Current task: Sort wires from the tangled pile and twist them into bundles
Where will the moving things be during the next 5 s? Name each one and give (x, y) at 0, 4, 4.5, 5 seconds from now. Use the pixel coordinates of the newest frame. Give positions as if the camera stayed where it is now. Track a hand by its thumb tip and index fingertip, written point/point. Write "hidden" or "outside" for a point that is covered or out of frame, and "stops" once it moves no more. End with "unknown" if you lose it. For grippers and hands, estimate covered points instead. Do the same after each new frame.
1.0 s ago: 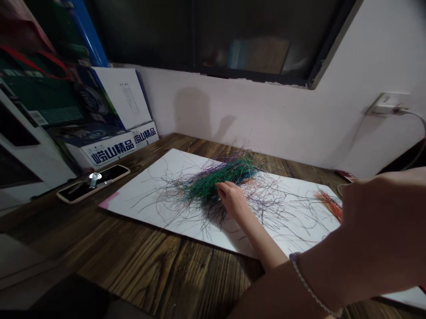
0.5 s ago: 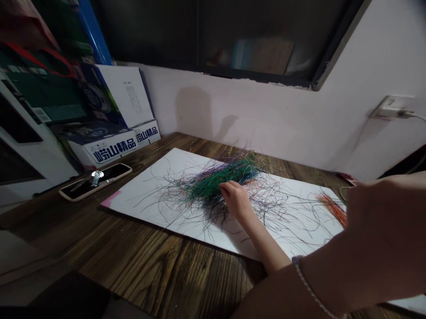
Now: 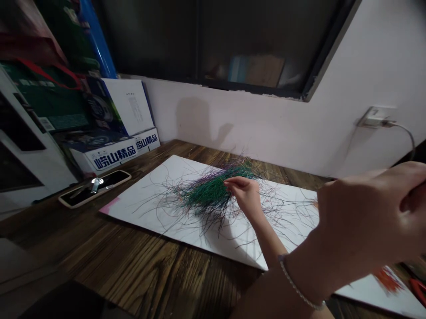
small bundle of thin green wires: hidden (238, 142) (246, 149) (268, 154)
left hand: outside (243, 145)/(242, 149) (247, 151)/(248, 153) (270, 158)/(266, 159)
right hand: (228, 183)/(223, 184) (278, 168)/(276, 173) (284, 165)/(276, 172) (283, 163)/(278, 168)

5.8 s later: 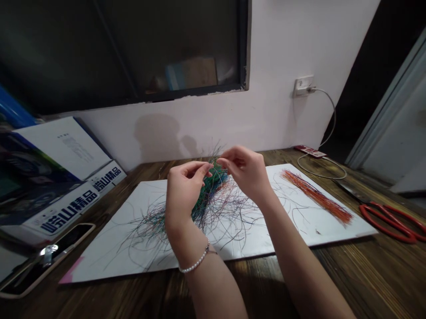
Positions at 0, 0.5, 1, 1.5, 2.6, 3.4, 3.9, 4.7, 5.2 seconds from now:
small bundle of thin green wires: (214, 163) (186, 153) (191, 145) (212, 156) (217, 160) (258, 140) (355, 117) (314, 115) (288, 127)
left hand: (210, 164)/(212, 167) (189, 155)/(190, 157) (195, 150)/(197, 152) (212, 157)/(212, 159) (220, 165)/(224, 167) (200, 179)/(200, 181) (206, 176)/(212, 176) (273, 142)/(278, 137) (287, 148)/(280, 132)
right hand: (220, 160)/(223, 164) (221, 219)/(222, 217) (215, 174)/(212, 177) (215, 161)/(214, 168) (216, 160)/(213, 170) (254, 137)/(251, 149) (352, 110)/(329, 131) (312, 112)/(301, 133) (285, 127)/(273, 135)

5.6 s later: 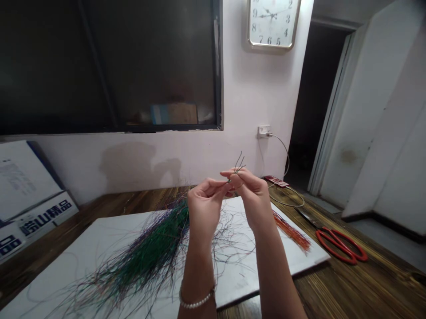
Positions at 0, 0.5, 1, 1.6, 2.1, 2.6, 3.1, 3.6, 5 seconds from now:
small bundle of thin green wires: (234, 175) (231, 182) (234, 179) (242, 181) (235, 181) (225, 181) (225, 182) (226, 188) (242, 188)
left hand: (234, 184)/(228, 186) (234, 188)/(230, 191) (238, 187)/(234, 189) (244, 190)/(239, 193) (239, 189)/(231, 193) (229, 188)/(224, 190) (230, 187)/(224, 189) (230, 194)/(224, 196) (229, 194)/(231, 201)
right hand: (231, 176)/(225, 181) (234, 179)/(239, 179) (237, 178)/(242, 178) (249, 178)/(254, 179) (239, 179)/(245, 179) (228, 183)/(228, 172) (231, 177)/(230, 173) (230, 182)/(229, 179) (261, 170)/(263, 170)

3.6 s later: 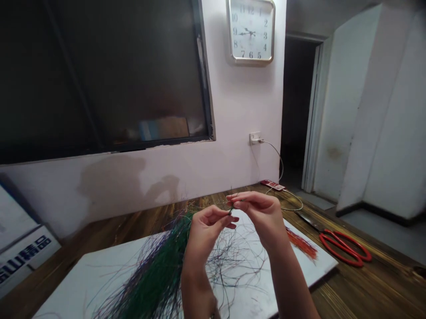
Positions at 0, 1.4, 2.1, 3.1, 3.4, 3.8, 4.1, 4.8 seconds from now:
small bundle of thin green wires: (231, 210) (248, 210) (290, 214) (293, 214) (278, 216) (269, 216) (263, 217) (249, 202)
left hand: (236, 216)/(229, 218) (235, 216)/(237, 223) (262, 242)/(265, 256) (252, 230)/(256, 238) (242, 221)/(244, 229) (240, 230)/(239, 212) (262, 221)/(255, 198) (245, 211)/(243, 205)
right hand: (234, 204)/(234, 203) (267, 191)/(268, 190) (335, 184)/(349, 180) (346, 189)/(361, 184) (321, 199)/(326, 185) (277, 197)/(282, 193) (262, 212)/(267, 211) (259, 212)/(263, 191)

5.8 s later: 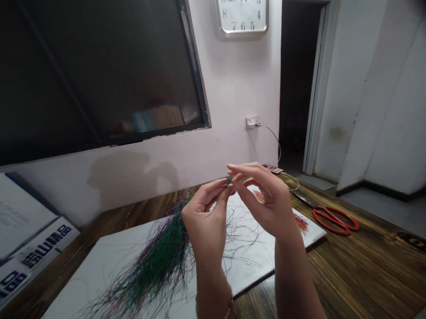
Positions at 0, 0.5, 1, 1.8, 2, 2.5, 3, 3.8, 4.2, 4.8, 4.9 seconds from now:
small bundle of thin green wires: (229, 182) (229, 181) (228, 184) (230, 187) (230, 187) (229, 192) (230, 193) (228, 184) stops
left hand: (231, 188)/(226, 182) (233, 188)/(225, 181) (233, 187)/(224, 181) (232, 192)/(228, 187) (233, 192)/(228, 188) (234, 193)/(226, 188) (236, 195)/(233, 196) (231, 192)/(232, 189) stops
right hand: (239, 188)/(227, 172) (239, 187)/(226, 174) (239, 189)/(227, 182) (237, 191)/(233, 189) (237, 191)/(232, 188) (235, 195)/(229, 190) (234, 191)/(231, 196) (231, 189)/(224, 177) (232, 189)/(224, 179) stops

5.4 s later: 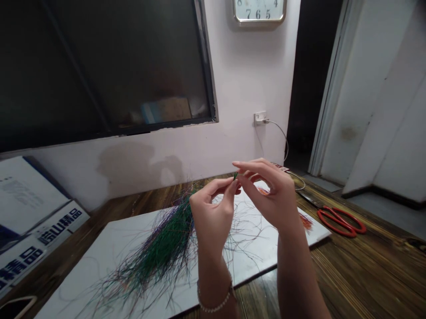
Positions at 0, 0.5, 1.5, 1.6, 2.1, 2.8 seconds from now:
small bundle of thin green wires: (235, 176) (240, 181) (271, 189) (275, 190) (287, 192) (288, 191)
left hand: (239, 183)/(241, 181) (240, 185)/(244, 185) (264, 220)/(265, 223) (266, 225)/(267, 228) (274, 230)/(273, 230) (273, 232)/(271, 232)
right hand: (242, 181)/(234, 167) (241, 184)/(237, 177) (296, 154)/(294, 159) (306, 154)/(303, 158) (324, 155)/(324, 156) (332, 154)/(331, 155)

